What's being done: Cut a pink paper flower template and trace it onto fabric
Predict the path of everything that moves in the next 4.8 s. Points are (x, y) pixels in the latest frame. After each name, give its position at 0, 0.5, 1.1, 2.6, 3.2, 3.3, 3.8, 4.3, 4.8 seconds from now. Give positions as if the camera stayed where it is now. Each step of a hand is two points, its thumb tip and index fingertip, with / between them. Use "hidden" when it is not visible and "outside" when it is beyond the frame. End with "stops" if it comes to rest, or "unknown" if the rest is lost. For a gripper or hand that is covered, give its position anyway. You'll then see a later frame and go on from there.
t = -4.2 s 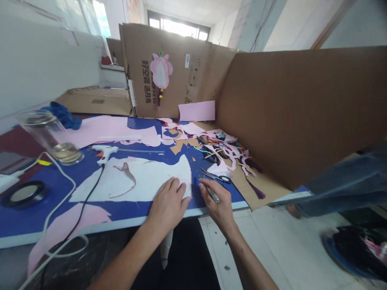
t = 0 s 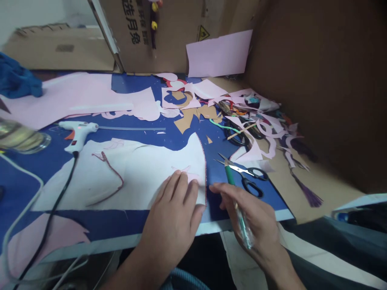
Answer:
clear pen with green grip: (238, 205) (215, 194) (214, 194) (251, 203) (235, 216) (232, 215) (229, 213) stops
left hand: (200, 204)/(198, 184) (197, 205)/(197, 184) (197, 203)/(196, 183) (181, 194)/(191, 190) stops
right hand: (224, 200)/(212, 185) (210, 195)/(193, 179) (212, 193)/(194, 180) (226, 191)/(219, 183) (208, 199)/(209, 203) (206, 199)/(208, 204) (205, 198)/(206, 203) (205, 200)/(206, 206) (205, 198)/(206, 203)

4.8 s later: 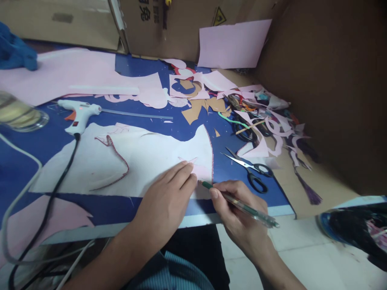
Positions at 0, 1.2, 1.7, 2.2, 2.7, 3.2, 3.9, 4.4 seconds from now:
clear pen with green grip: (238, 204) (241, 205) (239, 208) (239, 206) (239, 205) (244, 207) (246, 206) (250, 204)
right hand: (214, 189)/(215, 193) (216, 187)/(217, 191) (213, 192)/(215, 196) (214, 191)/(215, 194) (214, 190)/(215, 192) (218, 190)/(219, 192) (219, 190)/(220, 192) (223, 187)/(225, 191)

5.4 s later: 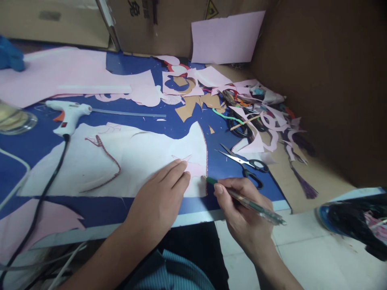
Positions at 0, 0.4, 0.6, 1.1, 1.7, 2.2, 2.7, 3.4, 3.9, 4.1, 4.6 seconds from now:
clear pen with green grip: (243, 201) (242, 200) (243, 201) (241, 201) (242, 200) (244, 199) (248, 200) (240, 167) (239, 167) (243, 166) (241, 168)
right hand: (216, 184)/(218, 187) (216, 184)/(217, 187) (217, 185)/(218, 188) (215, 186)/(215, 189) (215, 184)/(216, 188) (217, 182)/(219, 187) (219, 184)/(221, 188) (218, 165)/(221, 175) stops

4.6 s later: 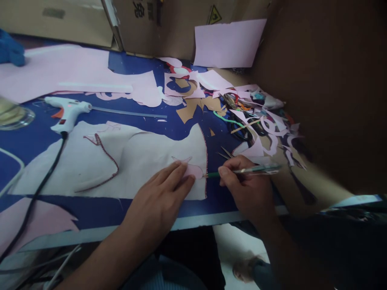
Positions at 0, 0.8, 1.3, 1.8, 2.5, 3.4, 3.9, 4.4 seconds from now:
clear pen with green grip: (241, 172) (240, 189) (237, 190) (235, 193) (240, 191) (247, 187) (244, 194) (234, 194)
right hand: (220, 165)/(223, 175) (211, 179)/(212, 186) (209, 182)/(210, 189) (207, 185)/(208, 191) (213, 182)/(214, 188) (220, 177)/(220, 184) (214, 184)/(215, 189) (208, 186)/(208, 191)

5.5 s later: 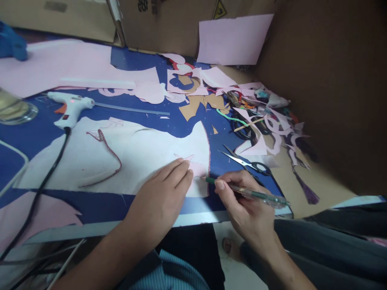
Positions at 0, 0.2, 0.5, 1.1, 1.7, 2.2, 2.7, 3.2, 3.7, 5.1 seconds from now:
clear pen with green grip: (246, 191) (249, 190) (249, 186) (246, 179) (249, 187) (243, 203) (241, 201) (242, 201) (246, 211) (241, 204)
right hand: (217, 181)/(218, 186) (220, 180)/(221, 185) (222, 177)/(223, 182) (220, 171)/(221, 175) (221, 177)/(221, 181) (211, 191)/(212, 192) (210, 188)/(211, 192) (211, 190)/(211, 193) (211, 198)/(212, 203) (215, 194)/(218, 205)

